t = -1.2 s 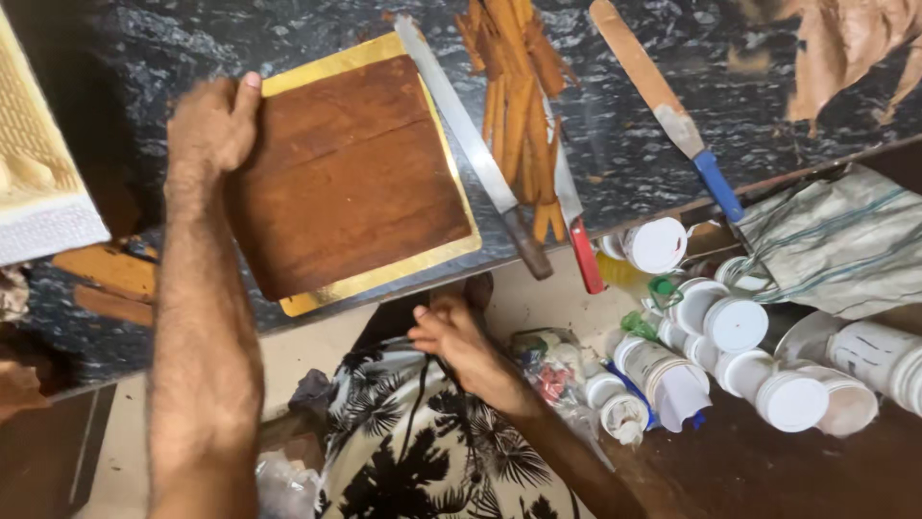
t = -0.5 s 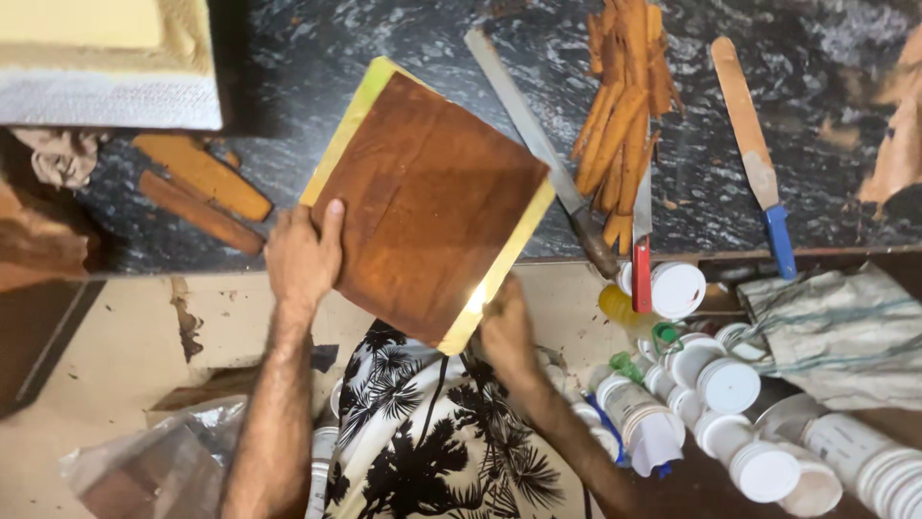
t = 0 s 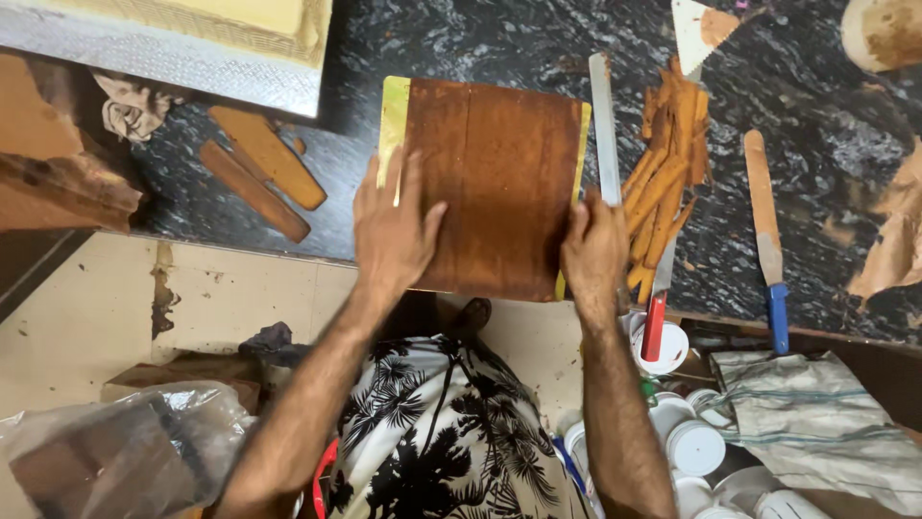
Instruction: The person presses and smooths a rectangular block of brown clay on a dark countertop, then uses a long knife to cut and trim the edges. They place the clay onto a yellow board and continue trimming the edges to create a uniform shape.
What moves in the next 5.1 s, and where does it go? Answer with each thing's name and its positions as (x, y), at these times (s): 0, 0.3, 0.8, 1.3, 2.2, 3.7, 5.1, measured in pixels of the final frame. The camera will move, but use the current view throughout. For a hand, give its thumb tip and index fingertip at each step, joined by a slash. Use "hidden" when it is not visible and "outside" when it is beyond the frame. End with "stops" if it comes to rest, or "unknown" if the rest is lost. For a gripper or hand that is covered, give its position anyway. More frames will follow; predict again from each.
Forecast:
brown rectangular slab: (487, 189) (500, 192) (504, 200) (495, 195) (471, 181) (495, 174) (485, 181)
left hand: (442, 209)/(414, 158) (478, 180)/(472, 128) (479, 155)/(472, 101) (472, 159)/(467, 107) (564, 169)/(566, 114) (454, 195)/(452, 147) (420, 186)/(406, 138)
right hand: (572, 209)/(587, 186) (520, 197)/(570, 155) (488, 183)/(527, 122) (488, 176)/(522, 112) (564, 245)/(562, 203) (489, 237)/(510, 182) (448, 205)/(459, 149)

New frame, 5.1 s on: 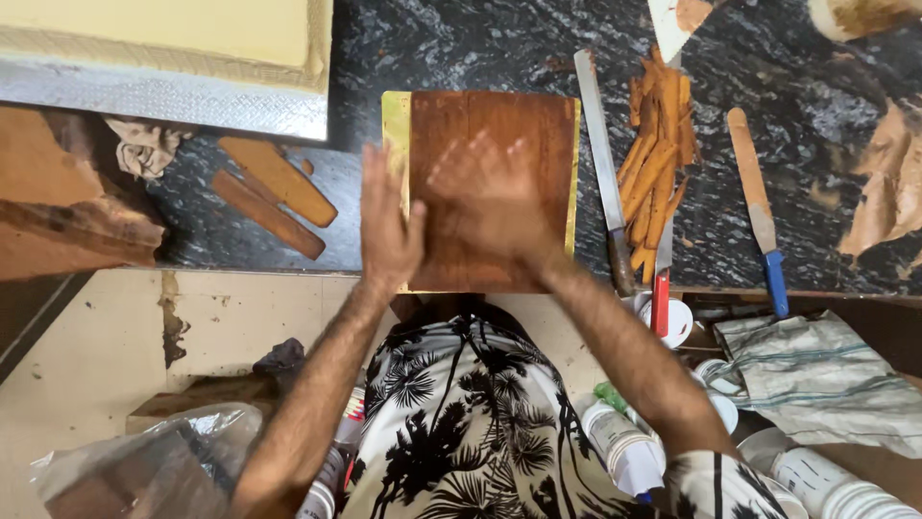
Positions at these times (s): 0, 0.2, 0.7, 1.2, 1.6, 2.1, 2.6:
left hand: (427, 203)/(409, 158) (513, 294)/(524, 242) (524, 253)/(520, 184) (571, 270)/(569, 196) (578, 98)/(568, 33) (504, 61)/(489, 32) (463, 31)/outside
right hand: (454, 218)/(460, 163) (576, 93)/(622, 55) (643, 276)/(656, 248) (638, 286)/(655, 258) (638, 310)/(656, 284) (651, 324)/(662, 301) (630, 312)/(637, 286)

